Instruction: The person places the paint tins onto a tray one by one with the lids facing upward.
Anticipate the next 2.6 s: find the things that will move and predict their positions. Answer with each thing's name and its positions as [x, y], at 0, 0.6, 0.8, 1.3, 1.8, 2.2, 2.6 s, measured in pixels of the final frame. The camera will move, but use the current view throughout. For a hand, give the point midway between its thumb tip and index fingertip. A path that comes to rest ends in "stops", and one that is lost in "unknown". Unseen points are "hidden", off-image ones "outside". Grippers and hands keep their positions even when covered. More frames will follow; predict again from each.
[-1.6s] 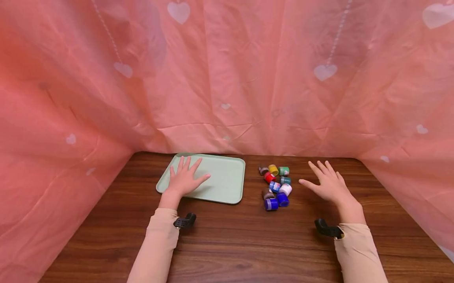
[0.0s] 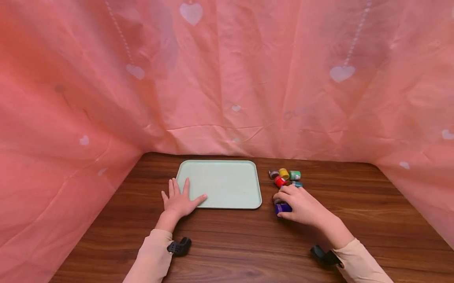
indigo paint tin: [282, 209] [282, 211] [282, 213] [282, 213] [269, 208] [243, 187] [221, 171]
right hand: [280, 208] [282, 211] [284, 213] [284, 215] [270, 208] [245, 188] [224, 173]

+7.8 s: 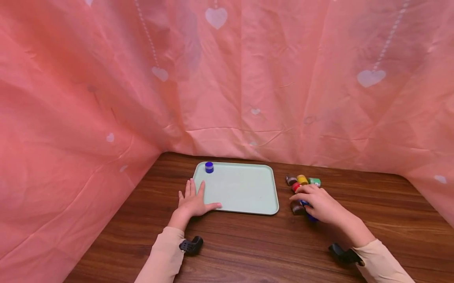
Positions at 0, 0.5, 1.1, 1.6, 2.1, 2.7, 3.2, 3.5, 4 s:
brown paint tin: [297, 208] [294, 209] [296, 210] [293, 210] [283, 199] [260, 185] [245, 175] [238, 171] [229, 163]
right hand: [302, 203] [299, 207] [298, 211] [296, 211] [285, 201] [263, 187] [248, 177] [241, 172] [232, 163]

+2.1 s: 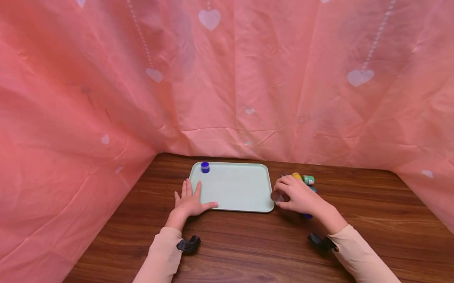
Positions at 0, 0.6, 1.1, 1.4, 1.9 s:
brown paint tin: [277, 197] [255, 184] [240, 174] [234, 170] [225, 163]
right hand: [280, 198] [258, 185] [243, 176] [237, 171] [227, 163]

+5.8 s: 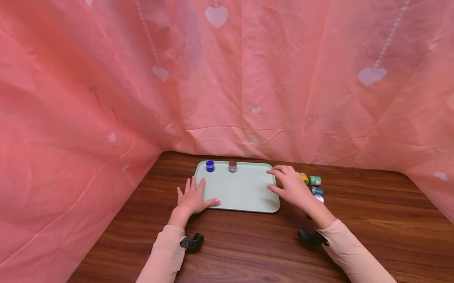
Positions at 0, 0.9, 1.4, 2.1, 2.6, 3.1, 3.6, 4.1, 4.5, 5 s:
royal blue paint tin: [314, 212] [314, 212] [314, 212] [310, 209] [308, 210] [305, 207] [298, 200] [282, 191] [273, 183] [266, 172]
right hand: [271, 180] [304, 194] [316, 203] [312, 214] [310, 214] [308, 210] [301, 200] [285, 190] [277, 183] [269, 172]

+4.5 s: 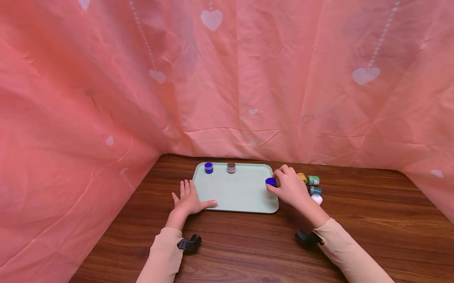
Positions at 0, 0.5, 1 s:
royal blue paint tin: [271, 183] [264, 173] [261, 166]
right hand: [275, 183] [267, 172] [264, 165]

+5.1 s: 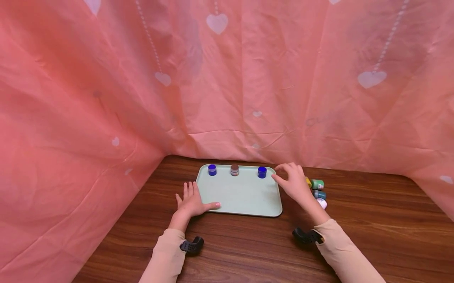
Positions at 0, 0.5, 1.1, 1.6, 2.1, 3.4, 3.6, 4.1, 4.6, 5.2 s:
light blue paint tin: [307, 201] [307, 201] [307, 201] [307, 201] [306, 201] [303, 197] [300, 194] [286, 188] [269, 182] [248, 175]
right hand: [278, 173] [290, 181] [305, 187] [307, 196] [308, 202] [305, 197] [302, 192] [288, 187] [270, 181] [251, 174]

